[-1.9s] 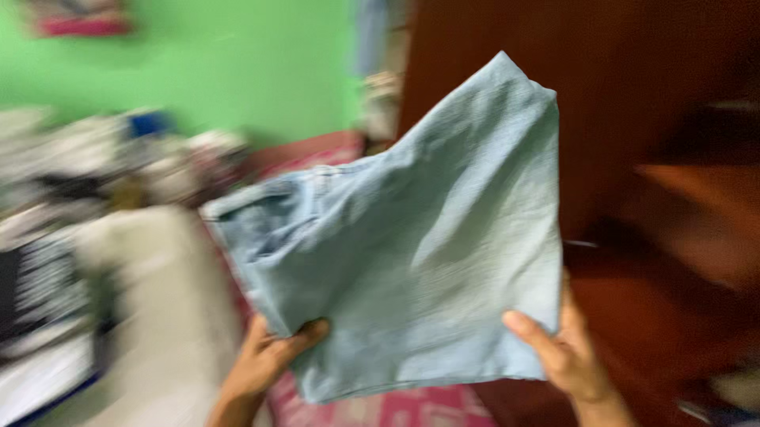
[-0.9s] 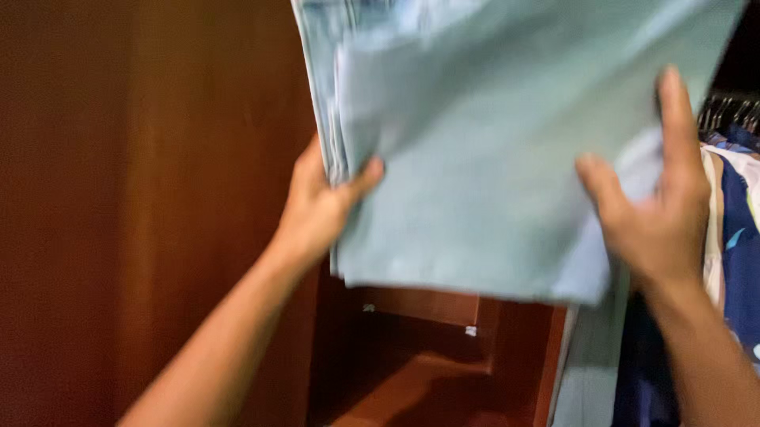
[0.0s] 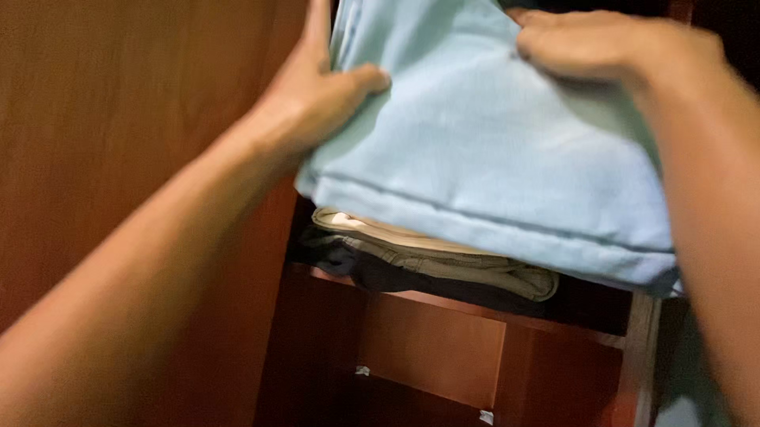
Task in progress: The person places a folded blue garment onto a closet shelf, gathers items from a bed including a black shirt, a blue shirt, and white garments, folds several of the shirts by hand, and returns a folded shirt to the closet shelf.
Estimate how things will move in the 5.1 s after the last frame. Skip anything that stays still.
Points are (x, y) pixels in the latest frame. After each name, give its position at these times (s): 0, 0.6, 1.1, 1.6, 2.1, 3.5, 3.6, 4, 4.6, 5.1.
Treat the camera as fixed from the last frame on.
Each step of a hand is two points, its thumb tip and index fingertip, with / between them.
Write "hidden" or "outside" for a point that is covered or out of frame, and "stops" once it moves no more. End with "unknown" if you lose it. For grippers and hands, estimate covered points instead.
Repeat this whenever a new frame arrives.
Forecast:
folded light blue denim garment: (487, 148) (470, 56) (509, 42) (514, 47) outside outside outside outside outside outside
left hand: (373, 85)/outside (377, 4)/(385, 6) outside outside (481, 40)/(453, 30) (411, 29)/(415, 31) (410, 36)/(414, 36) (429, 10)/outside outside (494, 59)/outside
right hand: (511, 55)/(514, 2) (441, 126)/(457, 3) (537, 67)/(463, 24) (571, 43)/(495, 0) outside (533, 8)/outside (538, 14)/outside (549, 14)/outside outside (571, 91)/(620, 3)

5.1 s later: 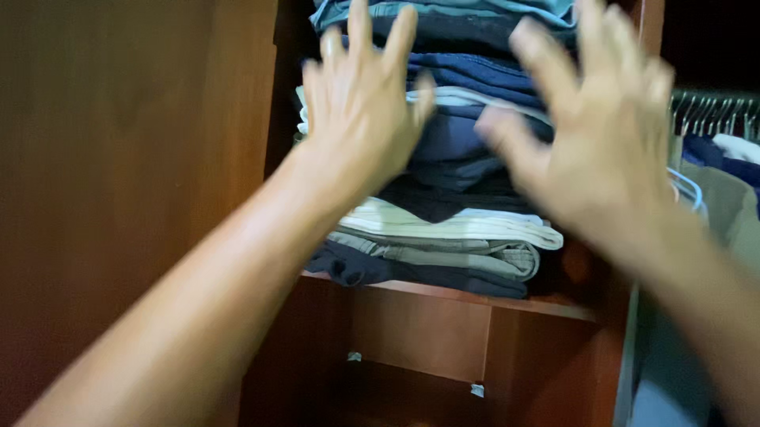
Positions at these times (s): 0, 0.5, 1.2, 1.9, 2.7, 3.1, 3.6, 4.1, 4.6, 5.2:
stack of folded shorts and trousers: (445, 160) (448, 177) (440, 172) (401, 317) hidden hidden hidden hidden hidden hidden
left hand: (418, 95)/(404, 14) (390, 257)/(423, 111) (354, 245)/(390, 143) (355, 308)/(345, 278) unknown
right hand: (497, 126)/(532, 39) (454, 216)/(464, 106) (447, 271)/(430, 178) (436, 371)/(430, 306) unknown

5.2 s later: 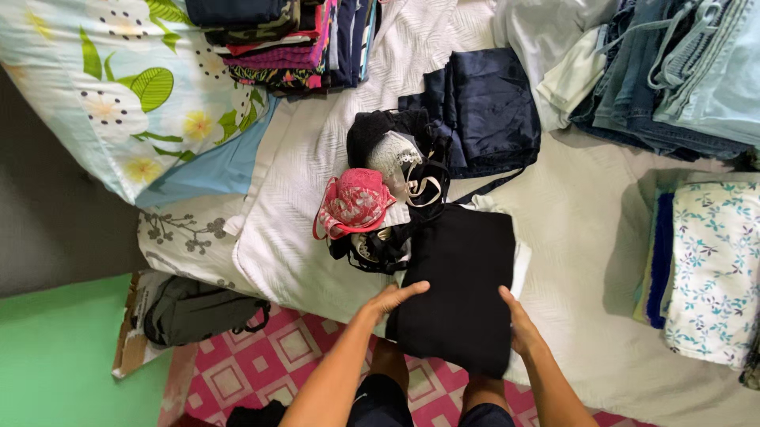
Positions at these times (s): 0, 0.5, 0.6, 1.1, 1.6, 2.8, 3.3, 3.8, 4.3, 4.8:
stack of black and white tank tops: (457, 288) (455, 282) (445, 287) (438, 246) (438, 246) (462, 291) (446, 284) (367, 153) (366, 140) (396, 121)
bunch of pink, white and black bras: (382, 190) (382, 190) (382, 190) (399, 209) (387, 212) (277, 187) stops
left hand: (424, 288)/(418, 291) (418, 296)/(398, 263) (388, 257)/(388, 258) (367, 168)/(332, 144) (361, 189)/(351, 170) (416, 266)/(389, 241) (423, 263)/(414, 258) (338, 142)/(319, 125) (361, 188)/(349, 141) (528, 331)/(548, 296)
right hand: (502, 288)/(490, 294) (492, 304)/(502, 295) (495, 297)/(523, 280) (424, 177)/(455, 177) (386, 181)/(383, 188) (510, 269)/(516, 272) (482, 288)/(479, 282) (408, 146)/(431, 134) (381, 191)/(403, 161) (638, 386)/(654, 392)

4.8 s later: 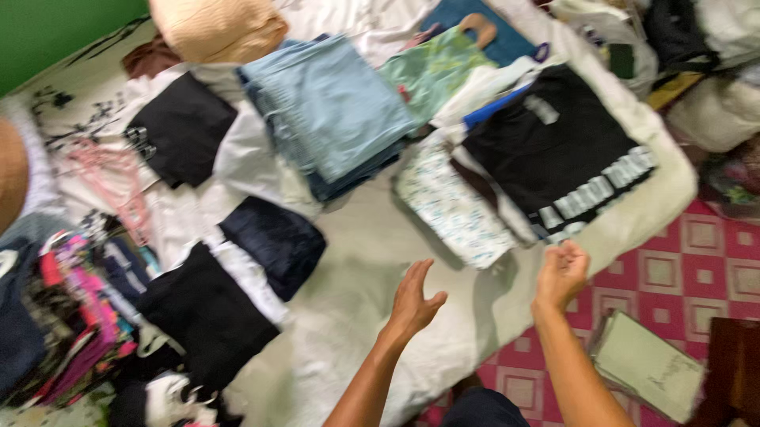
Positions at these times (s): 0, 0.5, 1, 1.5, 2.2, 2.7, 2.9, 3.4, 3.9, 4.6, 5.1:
black T-shirt with white lettering: (558, 148) (587, 153) (564, 198) (411, 290) (402, 296) (401, 279) (401, 278) (385, 308) (407, 293) (394, 308) (327, 315)
left hand: (443, 294)/(430, 259) (555, 250)/(539, 222) (432, 244)/(431, 240) (400, 298)/(407, 289) (317, 367)/(312, 352) (345, 360)/(327, 354) (341, 355)/(328, 355) (318, 397)/(306, 400) (337, 353)/(327, 357) (331, 347)/(323, 340) (295, 424)/(297, 406)
right hand: (545, 247)/(556, 240) (627, 200)/(636, 207) (616, 205)/(602, 176) (428, 299)/(412, 275) (474, 240)/(470, 229) (376, 300)/(375, 278) (371, 301)/(378, 281) (347, 343)/(351, 326) (443, 265)/(438, 244) (407, 257)/(393, 247) (379, 287)/(369, 290)

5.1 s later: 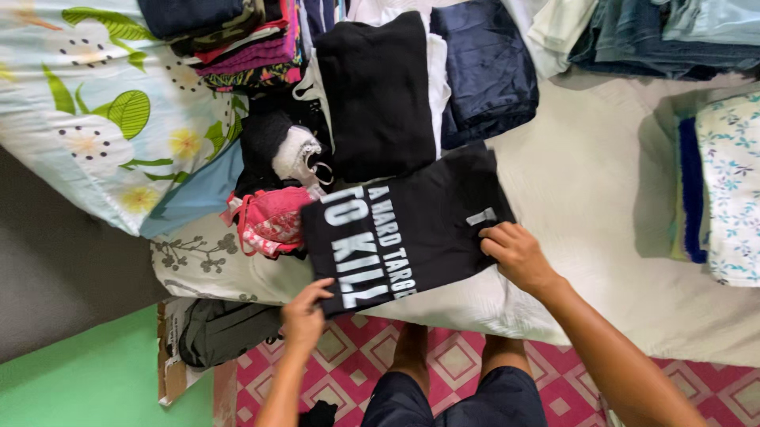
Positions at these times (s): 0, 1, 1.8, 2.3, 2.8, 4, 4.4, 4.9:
black T-shirt with white lettering: (406, 229) (378, 245) stops
teal blue shirt: hidden outside outside (450, 276) (465, 256) (458, 238) (468, 245) (496, 252)
left hand: (315, 308)/(327, 295) (686, 338)/(684, 303) (532, 285)/(523, 271) (412, 275)/(408, 258) (443, 266)/(446, 257) (348, 255)/(339, 241) (347, 246)/(347, 243) (419, 240)/(408, 233)
right hand: (497, 253)/(488, 250) outside outside (469, 286)/(473, 264) (449, 260)/(456, 240) (399, 239)/(424, 231) (464, 268)/(473, 265) (551, 258)/(558, 223)

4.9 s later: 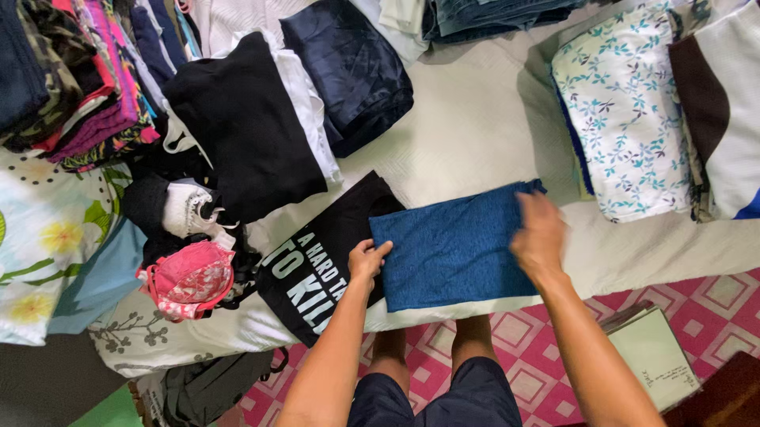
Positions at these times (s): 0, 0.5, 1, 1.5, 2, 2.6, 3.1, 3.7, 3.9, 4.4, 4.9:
teal blue shirt: (457, 249) (464, 244) (480, 166) (471, 205) stops
white and blue jersey: (718, 119) (718, 119) (718, 119) (718, 119) outside (506, 330) (414, 294) (406, 254) (398, 256) (408, 258) (411, 272)
left hand: (392, 246)/(380, 241) (362, 263)/(369, 239) (375, 209)/(383, 206) (440, 265)/(442, 250) (601, 264)/(604, 245) (421, 311)/(439, 293) (406, 308)/(402, 271) (313, 293)/(300, 272) (310, 295)/(299, 277) (317, 298)/(303, 280) (324, 275)/(317, 273)
right hand: (526, 231)/(522, 194) (534, 233)/(515, 214) (527, 210)/(514, 200) (720, 252)/(749, 249) outside (579, 321)/(557, 274) (456, 277)/(434, 273) (446, 260)/(447, 250) (388, 249)/(414, 236) (372, 260)/(380, 246) (460, 280)/(468, 269)

